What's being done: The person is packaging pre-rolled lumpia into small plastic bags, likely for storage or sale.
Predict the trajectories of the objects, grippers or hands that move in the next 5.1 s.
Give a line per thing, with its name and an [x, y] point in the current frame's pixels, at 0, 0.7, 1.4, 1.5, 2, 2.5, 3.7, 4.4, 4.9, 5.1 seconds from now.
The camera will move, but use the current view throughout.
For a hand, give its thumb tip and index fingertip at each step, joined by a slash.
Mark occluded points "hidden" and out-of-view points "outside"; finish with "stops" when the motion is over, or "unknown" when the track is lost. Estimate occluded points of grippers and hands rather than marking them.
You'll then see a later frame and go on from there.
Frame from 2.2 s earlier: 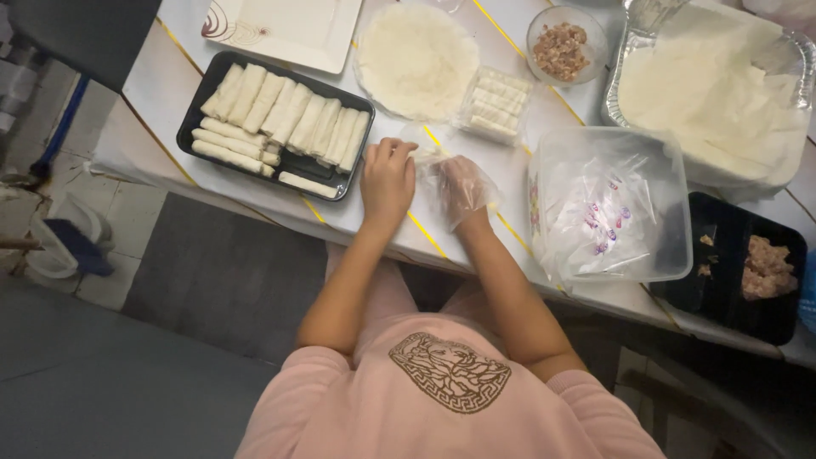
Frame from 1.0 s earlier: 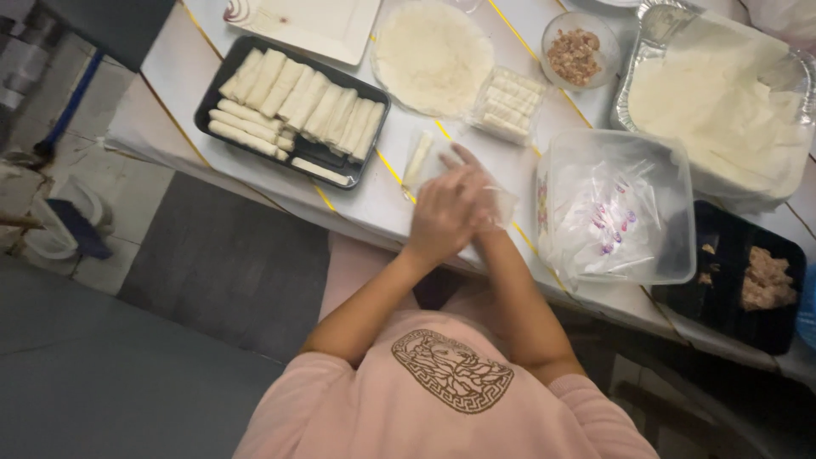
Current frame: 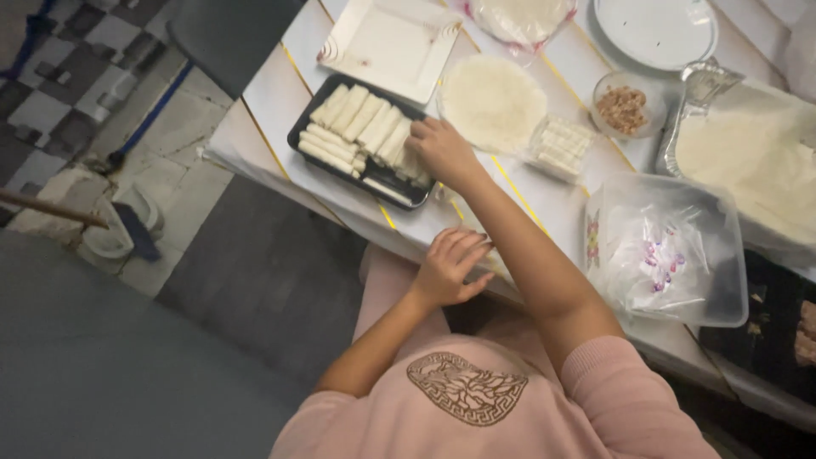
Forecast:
small clear plastic bag: [454, 214] [470, 230] [476, 215] [476, 216] [481, 216] [485, 210] [472, 213] [474, 217] [478, 221] [479, 222]
rolled lumpia: hidden [420, 146] [539, 254] [516, 268] [525, 254] [517, 264] [464, 221] [459, 219] [465, 217] [467, 215]
left hand: [495, 277]/[490, 246] [489, 289]/[499, 279] [478, 258]/[480, 256] [476, 258]/[462, 263] [476, 251]/[483, 261] [490, 243]/[497, 233] [489, 259]/[499, 253] [492, 265]/[503, 257] [496, 267]/[509, 260] [494, 264]/[505, 254]
right hand: [421, 147]/[413, 146] [421, 147]/[416, 141] [525, 263]/[559, 254] [506, 276]/[531, 266] [524, 257]/[532, 255] [516, 276]/[523, 272] [482, 237]/[484, 236] [503, 239]/[505, 244] [502, 239]/[508, 236] [497, 246]/[490, 222]

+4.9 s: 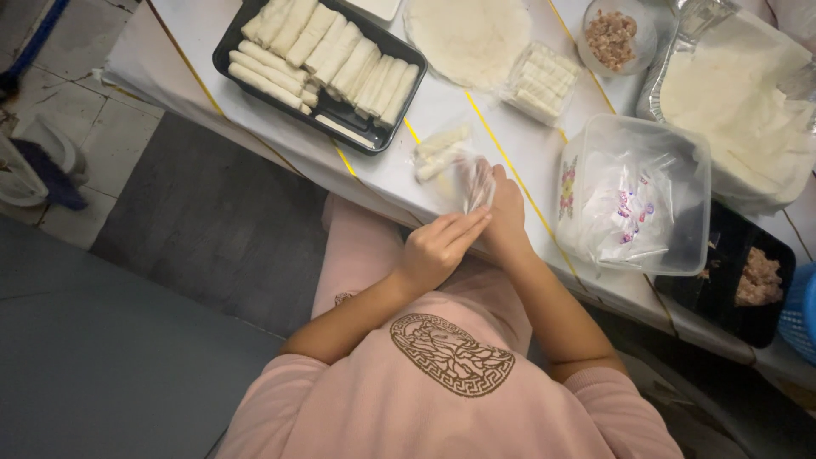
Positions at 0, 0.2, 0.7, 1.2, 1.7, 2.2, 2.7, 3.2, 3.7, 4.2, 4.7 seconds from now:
small clear plastic bag: [454, 170] [456, 171] [453, 173] [449, 165] [449, 165] [464, 142] [462, 144] [445, 168] [453, 157] [452, 157] [458, 168]
rolled lumpia: [439, 163] [442, 162] [440, 157] [440, 145] stops
rolled lumpia: hidden hidden hidden hidden hidden [328, 70] [340, 66] [500, 185] [441, 169] [449, 168] [449, 167]
left hand: [475, 224]/[489, 216] [472, 221]/[485, 209] [477, 230]/[487, 221] [467, 220]/[478, 211] [440, 193]/[443, 191] [441, 215]/[449, 205] [431, 213]/[441, 197] [431, 204]/[444, 192] [447, 198]/[459, 185] [466, 213]/[479, 201] [484, 235]/[498, 222]
right hand: [477, 188]/[484, 185] [473, 197]/[466, 171] [456, 172]/[450, 167] [460, 164]/[466, 172] [496, 184]/[486, 174] [335, 81]/[316, 63] [349, 89]/[331, 70] [509, 192]/[541, 182] [462, 200]/[456, 195] [461, 182]/[456, 172] [464, 177]/[465, 179]

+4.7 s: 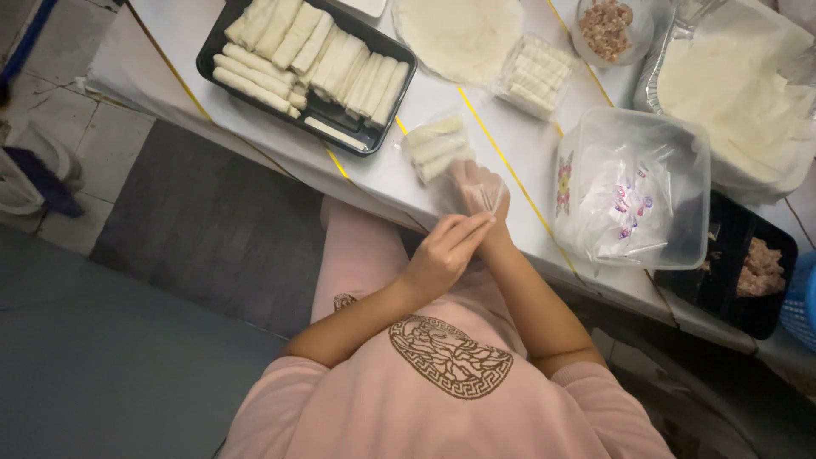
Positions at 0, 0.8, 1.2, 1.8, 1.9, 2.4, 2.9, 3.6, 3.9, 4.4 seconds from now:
small clear plastic bag: [453, 166] [447, 161] [439, 181] [424, 179] [424, 179] [442, 168] [447, 157] [444, 162] [448, 162] [452, 165]
rolled lumpia: hidden hidden hidden [344, 76] [343, 78] [495, 187] [445, 176] [442, 165] stops
left hand: [480, 235]/[494, 221] [454, 221]/[466, 212] [450, 223]/[460, 218] [430, 221]/[442, 217] [430, 221]/[440, 219] [438, 218]/[446, 208] [448, 211]/[461, 191] [463, 232]/[477, 216] [462, 229]/[477, 211] [469, 232]/[480, 217]
right hand: [460, 174]/[461, 176] [449, 220]/[449, 203] [380, 103]/[357, 87] [363, 94]/[346, 76] [362, 96]/[347, 75] [496, 187]/[518, 164] [459, 202]/[455, 199] [445, 200]/[440, 178] [461, 194]/[466, 193] [451, 194]/[453, 180]

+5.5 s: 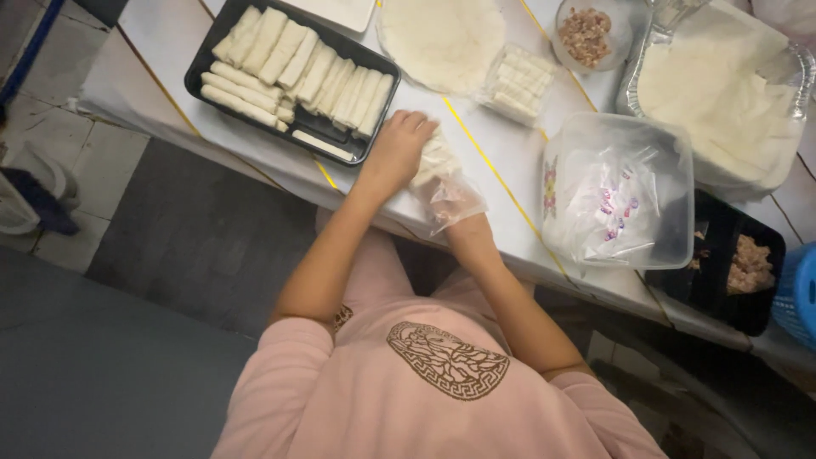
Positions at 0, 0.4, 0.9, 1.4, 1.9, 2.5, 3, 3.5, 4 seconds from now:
small clear plastic bag: [441, 181] [439, 173] [433, 172] [429, 171] [414, 186] [431, 165] [425, 174] [423, 168] [425, 166]
rolled lumpia: hidden hidden hidden hidden hidden [322, 93] [325, 93] [467, 235] [432, 200]
left hand: [418, 140]/[436, 128] [449, 196]/[454, 158] [456, 220]/[458, 210] [430, 227]/[442, 228] [423, 227]/[427, 213] [412, 229]/[422, 212] [413, 232]/[423, 211] [422, 231]/[429, 212] [437, 230]/[446, 214]
right hand: [432, 199]/[433, 187] [436, 199]/[436, 184] [436, 192]/[432, 178] [426, 229]/[419, 213] [331, 116]/[306, 104] [339, 113]/[319, 94] [343, 111]/[330, 96] [467, 246]/[474, 230] [433, 221]/[432, 220]

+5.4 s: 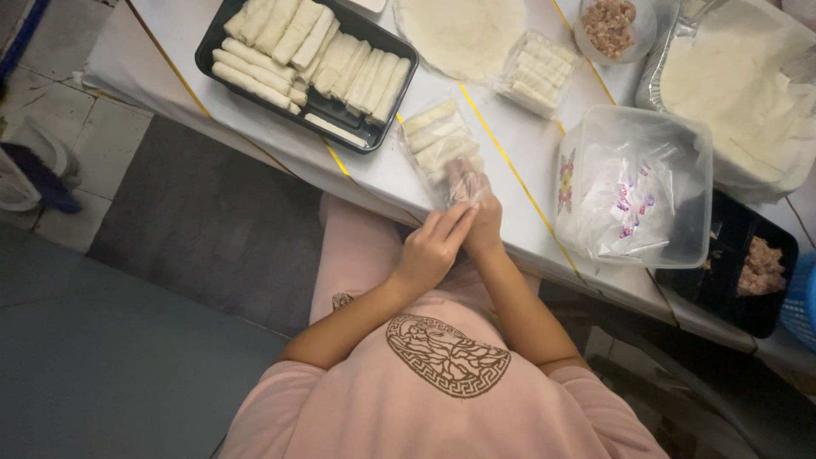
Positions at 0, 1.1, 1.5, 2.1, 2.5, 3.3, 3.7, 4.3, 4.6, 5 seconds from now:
small clear plastic bag: [444, 152] [457, 152] [464, 154] [460, 157] [459, 154] [454, 160] [459, 157] [450, 147] [420, 151] [448, 144]
rolled lumpia: [446, 171] [462, 169] [468, 168] [459, 169] [463, 166] [462, 172] [466, 170] [462, 158] stops
left hand: [464, 221]/[476, 209] [476, 187]/[479, 172] [487, 200]/[489, 184] [459, 217]/[454, 189] [478, 202]/[470, 170] [427, 164]/[432, 157] [441, 170]/[451, 149] [458, 198]/[453, 161] [448, 193]/[444, 168] [435, 180]/[432, 154]
right hand: [450, 185]/[455, 194] [502, 207]/[497, 182] [508, 197]/[507, 189] [504, 203]/[493, 195] [506, 206]/[493, 200] [474, 208]/[461, 194] [474, 204]/[461, 195] [472, 200]/[455, 181] [418, 123]/[392, 107] [319, 63]/[278, 35]

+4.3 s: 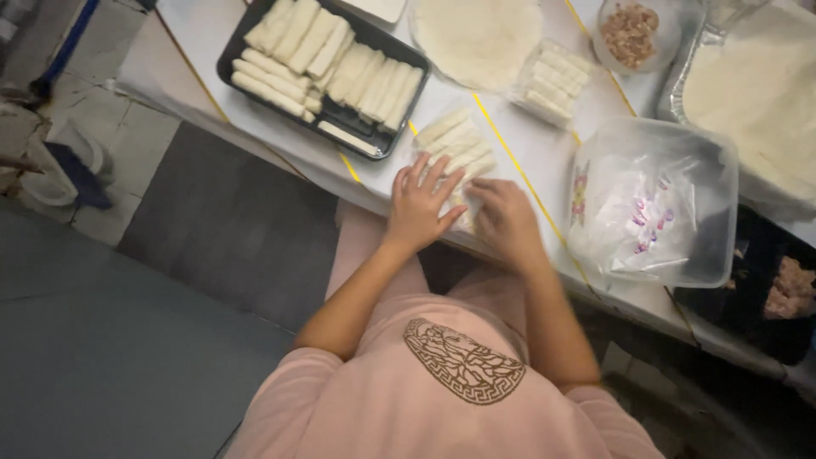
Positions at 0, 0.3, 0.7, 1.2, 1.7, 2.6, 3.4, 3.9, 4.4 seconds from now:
small clear plastic bag: [459, 158] [430, 162] [456, 156] [456, 156] [456, 156] [473, 155] [465, 154] [468, 156] [465, 162]
rolled lumpia: hidden hidden [317, 50] [337, 42] [562, 150] [475, 201] [474, 188] [472, 183] [468, 189]
left hand: [467, 208]/[463, 171] [459, 202]/[454, 178] [444, 191]/[441, 165] [453, 206]/[447, 178] [486, 232]/[481, 199] [467, 208]/[472, 203] [471, 222]/[488, 215] [470, 224]/[488, 219] [484, 237]/[481, 218]
right hand: [482, 210]/[465, 191] [429, 134]/[402, 118] [333, 74]/[294, 47] [334, 48]/[352, 54] [558, 151]/[587, 149] [483, 210]/[477, 204] [481, 197]/[483, 214] [471, 193]/[476, 187] [477, 200]/[486, 186]

